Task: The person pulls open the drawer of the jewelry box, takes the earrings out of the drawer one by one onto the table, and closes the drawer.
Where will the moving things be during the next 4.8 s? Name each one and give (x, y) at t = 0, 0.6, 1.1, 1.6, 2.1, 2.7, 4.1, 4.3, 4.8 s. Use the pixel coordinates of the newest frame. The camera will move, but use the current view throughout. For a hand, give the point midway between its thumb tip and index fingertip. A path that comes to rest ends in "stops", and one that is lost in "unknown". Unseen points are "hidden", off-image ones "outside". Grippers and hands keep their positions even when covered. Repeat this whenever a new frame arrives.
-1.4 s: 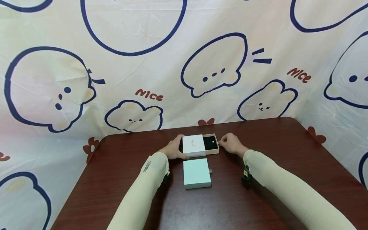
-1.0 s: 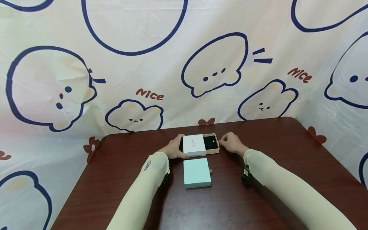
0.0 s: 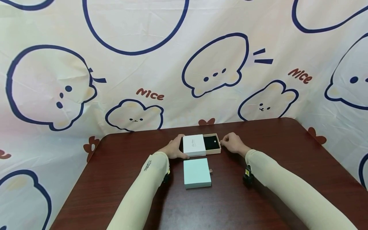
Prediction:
right hand: (218, 144) (219, 144) (221, 144) (221, 144) (222, 143) (224, 143) (224, 140) (224, 138) (225, 132)

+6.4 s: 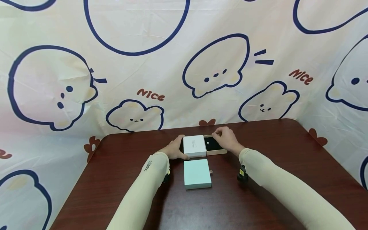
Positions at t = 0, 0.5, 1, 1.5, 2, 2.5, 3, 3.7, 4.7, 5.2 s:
right hand: (209, 135) (206, 138) (204, 141) (204, 143) (204, 143) (204, 144) (204, 144) (204, 144) stops

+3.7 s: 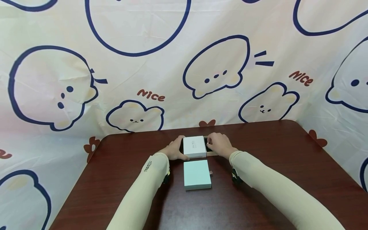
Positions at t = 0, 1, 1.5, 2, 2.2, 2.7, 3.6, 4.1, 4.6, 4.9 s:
pearl stud earring: (208, 144) (208, 143) (207, 141) (208, 140) (209, 140) (210, 139) (212, 137) (214, 135) (217, 135) (219, 135)
right hand: (204, 144) (204, 143) (204, 142) (204, 141) (205, 140) (206, 141) (208, 138) (211, 136) (213, 135) (214, 135)

